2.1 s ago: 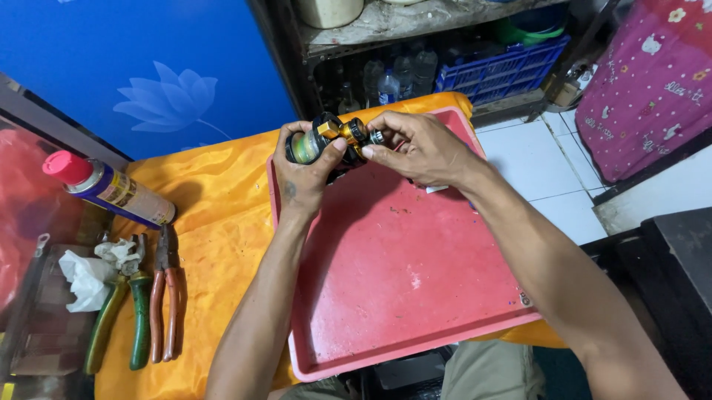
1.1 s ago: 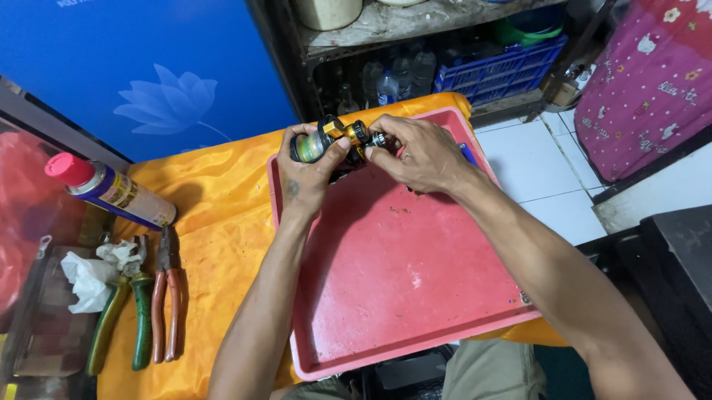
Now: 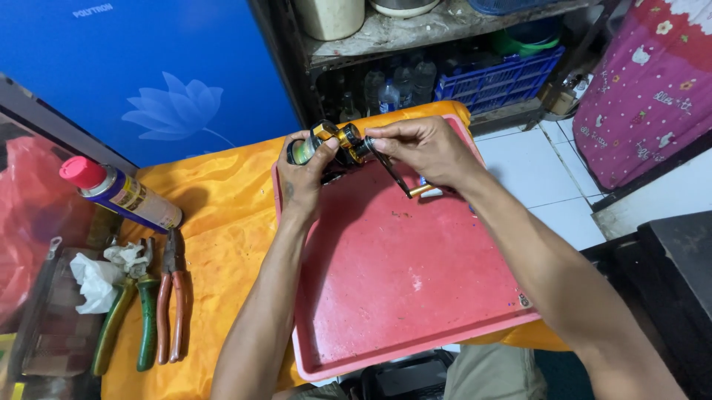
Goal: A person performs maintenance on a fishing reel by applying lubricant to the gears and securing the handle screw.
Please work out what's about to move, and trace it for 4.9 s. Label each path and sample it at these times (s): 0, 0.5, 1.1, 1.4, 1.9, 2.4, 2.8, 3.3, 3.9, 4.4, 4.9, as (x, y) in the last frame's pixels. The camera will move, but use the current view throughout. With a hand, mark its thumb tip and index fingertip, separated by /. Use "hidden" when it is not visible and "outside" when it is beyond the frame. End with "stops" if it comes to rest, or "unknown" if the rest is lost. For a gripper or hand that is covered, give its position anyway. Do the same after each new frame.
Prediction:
black and gold fishing reel: (329, 149) (321, 145) (315, 144) (314, 144) (328, 150) (332, 157) (328, 162) (321, 161) (326, 161) (316, 157) (324, 161)
left hand: (339, 139)/(321, 137) (330, 134)/(310, 137) (316, 134)/(302, 139) (308, 135)/(296, 142) (341, 147)/(318, 136) (326, 148)/(321, 142) (307, 158)/(327, 142) (303, 158)/(312, 125) (315, 163)/(320, 132) (301, 158)/(309, 125) (321, 172)/(315, 135)
right hand: (378, 141)/(369, 126) (369, 155)/(347, 134) (366, 155)/(353, 138) (371, 157)/(365, 139) (365, 153)/(373, 145) (379, 198)/(382, 197) (388, 245)/(388, 244) (356, 215)/(356, 204) (360, 172)/(375, 191) (355, 227)/(372, 234) (359, 173)/(363, 154)

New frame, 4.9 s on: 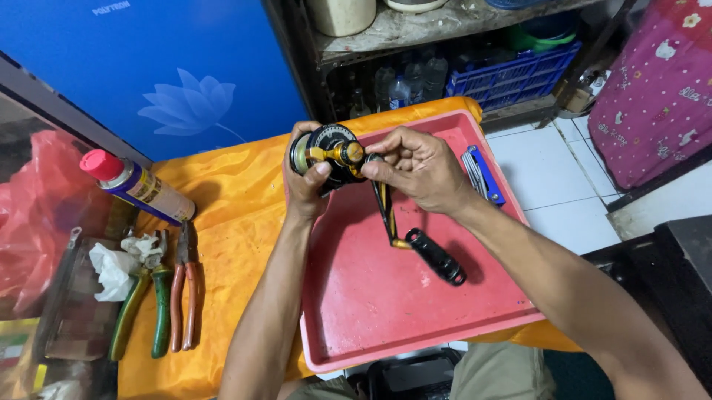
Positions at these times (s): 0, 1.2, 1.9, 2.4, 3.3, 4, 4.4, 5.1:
black and gold fishing reel: (332, 157) (339, 153) (328, 172) (317, 181) (328, 183) (339, 183) (341, 152) (347, 147)
left hand: (329, 167)/(322, 131) (355, 168)/(319, 134) (303, 165)/(340, 133) (287, 184)/(350, 148) (296, 172)/(336, 154) (290, 149)/(368, 149) (294, 143)/(350, 133) (336, 144)/(351, 142)
right hand: (366, 169)/(370, 150) (376, 169)/(375, 152) (347, 215)/(339, 158) (331, 219)/(332, 174) (341, 235)/(328, 165) (336, 234)/(333, 159) (345, 193)/(352, 131) (371, 166)/(378, 141)

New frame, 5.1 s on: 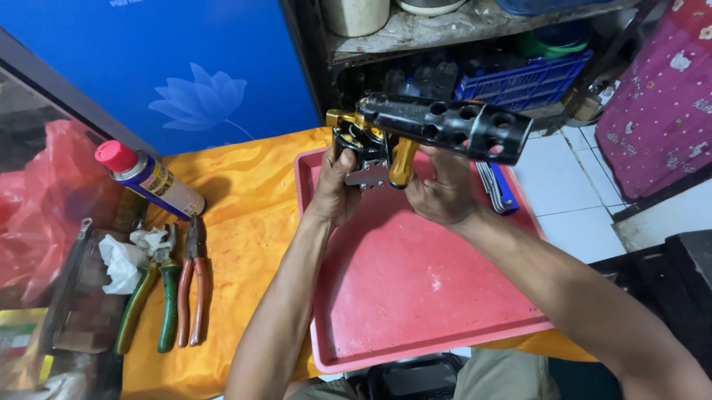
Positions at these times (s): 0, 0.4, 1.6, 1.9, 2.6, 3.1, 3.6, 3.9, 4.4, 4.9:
black and gold fishing reel: (364, 144) (373, 156) (367, 159) (379, 157) (376, 161) (391, 172) (391, 166) (380, 157) (384, 163) (358, 147)
left hand: (354, 140)/(368, 140) (381, 161)/(384, 141) (390, 155)/(387, 144) (406, 181)/(392, 145) (401, 179)/(395, 155) (413, 204)/(409, 151) (411, 200)/(403, 148) (406, 178)/(381, 127) (415, 193)/(388, 126) (392, 161)/(340, 107)
right hand: (386, 164)/(395, 139) (387, 154)/(369, 138) (386, 147)/(396, 109) (387, 140)/(394, 113) (406, 140)/(401, 114) (380, 171)/(379, 153) (377, 167)/(383, 128) (383, 152)/(392, 113) (396, 143)/(394, 123) (370, 171)/(382, 120)

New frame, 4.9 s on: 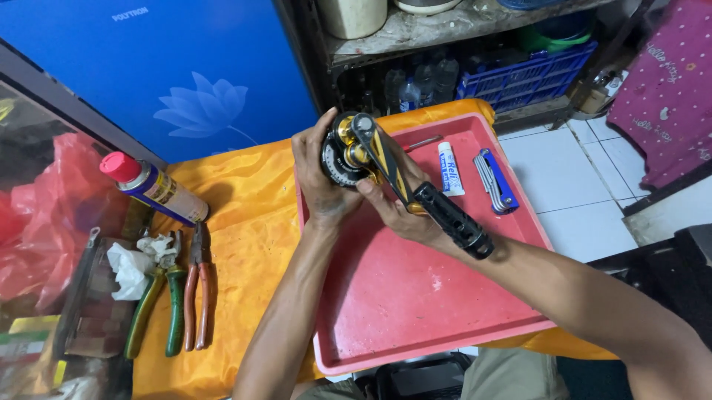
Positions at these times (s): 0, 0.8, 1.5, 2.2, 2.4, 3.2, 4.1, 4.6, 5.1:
black and gold fishing reel: (348, 152) (348, 155) (361, 166) (366, 182) (362, 181) (352, 170) (365, 169) (362, 173) (362, 179)
left hand: (383, 165)/(330, 114) (376, 161)/(332, 119) (381, 177)/(357, 127) (398, 196)/(376, 143) (393, 191)/(373, 140) (364, 194)/(352, 141) (380, 180)/(366, 147) (383, 190)/(372, 152) (389, 207)/(379, 157)
right hand: (361, 176)/(371, 125) (374, 192)/(376, 191) (380, 160)/(396, 192) (393, 158)/(371, 158) (372, 190)/(364, 157) (359, 242)/(344, 225) (361, 213)/(352, 207) (371, 187)/(363, 172) (372, 177)/(363, 125)

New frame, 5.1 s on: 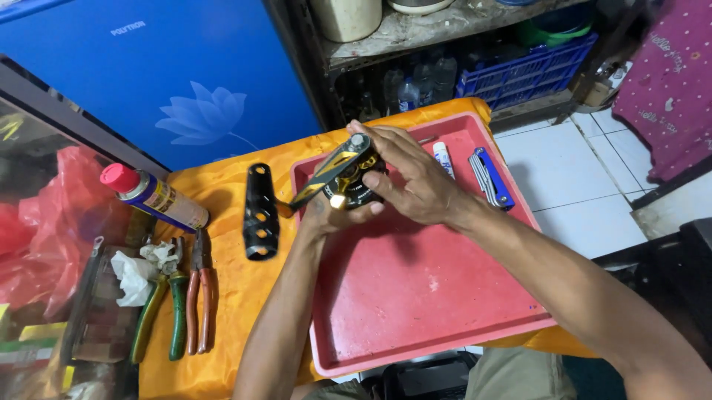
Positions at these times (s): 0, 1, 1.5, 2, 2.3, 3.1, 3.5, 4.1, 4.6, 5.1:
black and gold fishing reel: (356, 178) (347, 175) (348, 175) (322, 169) (319, 167) (352, 184) (363, 189) (365, 183) (372, 183) (364, 178)
left hand: (384, 205)/(372, 156) (379, 194)/(361, 151) (369, 195)/(356, 143) (299, 186)/(334, 143) (304, 184)/(335, 136) (366, 206)/(365, 153) (378, 222)/(379, 162) (388, 219)/(389, 164) (397, 212)/(388, 157) (313, 154)/(377, 131)
right hand: (364, 176)/(353, 125) (360, 222)/(344, 196) (374, 204)/(363, 175) (350, 214)/(338, 158) (351, 224)/(338, 163) (368, 166)/(358, 143) (364, 175)/(364, 158) (367, 163)/(359, 137) (370, 151)/(359, 149) (354, 233)/(377, 109)

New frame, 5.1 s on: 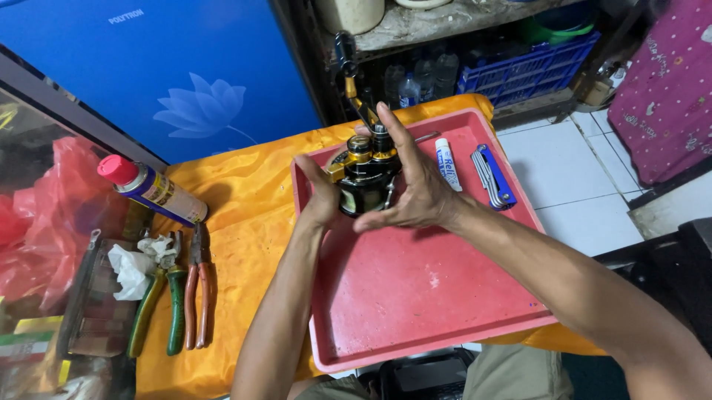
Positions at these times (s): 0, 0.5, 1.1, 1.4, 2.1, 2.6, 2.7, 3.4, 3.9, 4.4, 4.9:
black and gold fishing reel: (366, 176) (369, 163) (358, 165) (353, 166) (355, 167) (346, 174) (347, 178) (351, 157) (364, 159) (363, 157) (369, 146)
left hand: (315, 151)/(380, 129) (356, 139)/(372, 120) (346, 153)/(368, 137) (352, 159)/(366, 141) (354, 161)/(369, 145) (333, 161)/(359, 147) (325, 166)/(365, 130) (306, 152)/(362, 122) (277, 219)/(322, 100) (331, 130)/(375, 145) (356, 157)/(345, 124)
right hand: (355, 232)/(382, 106) (351, 208)/(382, 101) (362, 170)/(363, 139) (374, 161)/(377, 149) (360, 179)/(363, 142) (360, 175)/(356, 144) (350, 194)/(347, 152) (368, 169)/(358, 143) (359, 190)/(361, 157) (394, 161)/(366, 114) (376, 163)/(369, 114)

